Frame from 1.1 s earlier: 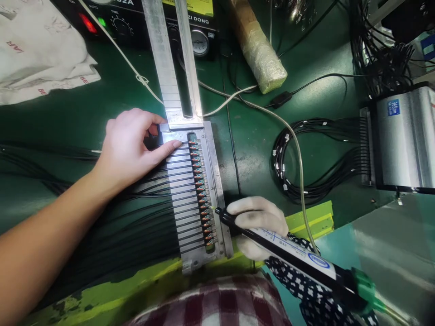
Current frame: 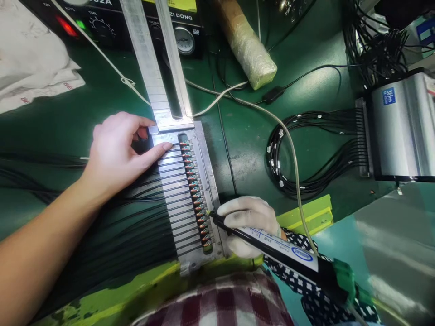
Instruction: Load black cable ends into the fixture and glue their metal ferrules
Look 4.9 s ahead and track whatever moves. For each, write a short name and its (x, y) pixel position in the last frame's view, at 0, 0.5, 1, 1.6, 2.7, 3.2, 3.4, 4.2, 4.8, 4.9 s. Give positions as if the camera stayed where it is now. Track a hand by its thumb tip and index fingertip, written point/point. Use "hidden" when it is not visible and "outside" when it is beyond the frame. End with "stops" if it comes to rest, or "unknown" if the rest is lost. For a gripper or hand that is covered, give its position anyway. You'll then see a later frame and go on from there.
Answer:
black glue dispensing syringe: (281, 251) (280, 249) (279, 249) (281, 263) (283, 259) stops
right hand: (225, 239)/(227, 228) (226, 235)/(226, 225) (224, 234)/(226, 225) (226, 245)/(227, 237) (227, 244)/(230, 237) (227, 247)/(229, 236) (225, 244)/(228, 235) (226, 244)/(227, 233) (227, 247)/(229, 236) (227, 245)/(229, 237)

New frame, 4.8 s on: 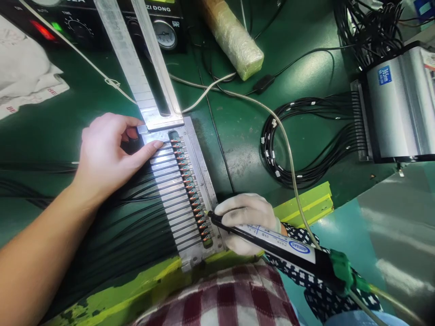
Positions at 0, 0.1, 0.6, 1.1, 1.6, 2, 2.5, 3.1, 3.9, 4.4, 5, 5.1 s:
black glue dispensing syringe: (278, 245) (278, 244) (277, 242) (282, 247) (278, 258) (277, 255) (279, 256) (279, 254) (277, 251) (280, 268) stops
left hand: (158, 141)/(144, 129) (158, 142)/(143, 129) (159, 141)/(144, 129) (158, 141)/(143, 130) (170, 213)/(168, 188) (168, 281)/(194, 252) (174, 279)/(195, 254) (182, 273)/(197, 254) (184, 275)/(198, 248) (189, 289)/(203, 258) stops
right hand: (223, 238)/(224, 228) (223, 236)/(225, 228) (222, 233)/(224, 224) (226, 239)/(226, 230) (223, 245)/(225, 236) (222, 243)/(224, 234) (224, 246)/(225, 236) (224, 245)/(226, 234) (222, 242)/(225, 233) (226, 252)/(227, 246) stops

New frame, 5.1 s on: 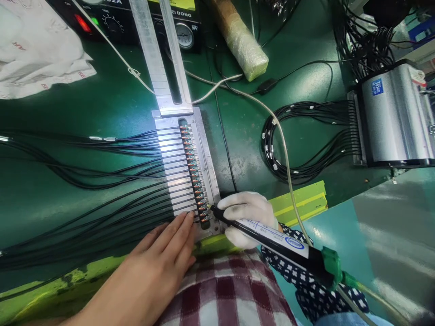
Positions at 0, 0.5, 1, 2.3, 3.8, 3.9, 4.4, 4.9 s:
black glue dispensing syringe: (274, 240) (274, 239) (272, 236) (274, 248) (279, 257) stops
left hand: (189, 254)/(201, 236) (187, 253)/(200, 235) (186, 254)/(199, 235) (190, 262)/(201, 240) (193, 271)/(206, 246) (193, 268)/(206, 245) (193, 264)/(206, 244) (190, 264)/(206, 244)
right hand: (224, 226)/(226, 219) (225, 226)/(226, 219) (223, 224)/(225, 217) (225, 235)/(228, 226) (228, 242)/(229, 234) stops

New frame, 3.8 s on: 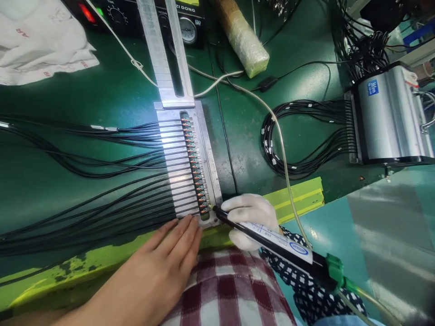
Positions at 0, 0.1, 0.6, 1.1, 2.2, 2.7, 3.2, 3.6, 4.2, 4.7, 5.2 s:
black glue dispensing syringe: (277, 243) (275, 244) (274, 241) (277, 242) (279, 246) (278, 252) (277, 249) (279, 250) (279, 250) (276, 248) (321, 194)
right hand: (227, 230)/(229, 222) (226, 230)/(228, 222) (226, 230)/(229, 222) (228, 231)/(229, 222) (229, 233)/(230, 224) (229, 240)/(230, 229) (228, 238)/(230, 228) (229, 240)/(231, 230) (228, 238)/(230, 229) (229, 236)/(229, 226) (304, 187)/(291, 179)

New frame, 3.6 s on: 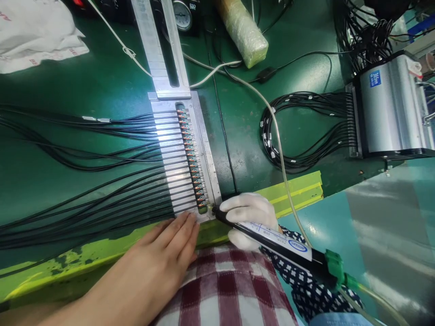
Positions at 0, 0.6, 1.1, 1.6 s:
black glue dispensing syringe: (277, 242) (277, 241) (274, 240) (321, 185)
right hand: (226, 232)/(229, 222) (226, 230)/(227, 221) (226, 228)/(226, 218) (304, 177)/(289, 170)

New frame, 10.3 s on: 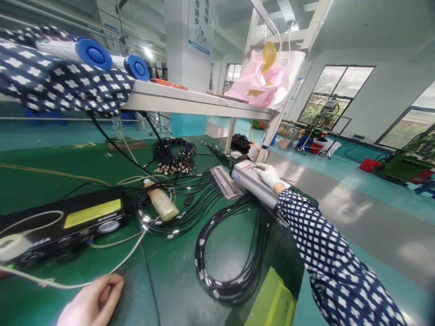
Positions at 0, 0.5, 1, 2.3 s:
silver UV curing lamp: (257, 185) (226, 175) stops
right hand: (254, 168)/(255, 167) (226, 159)/(228, 159) (225, 157)/(227, 156) (198, 194)/(193, 189)

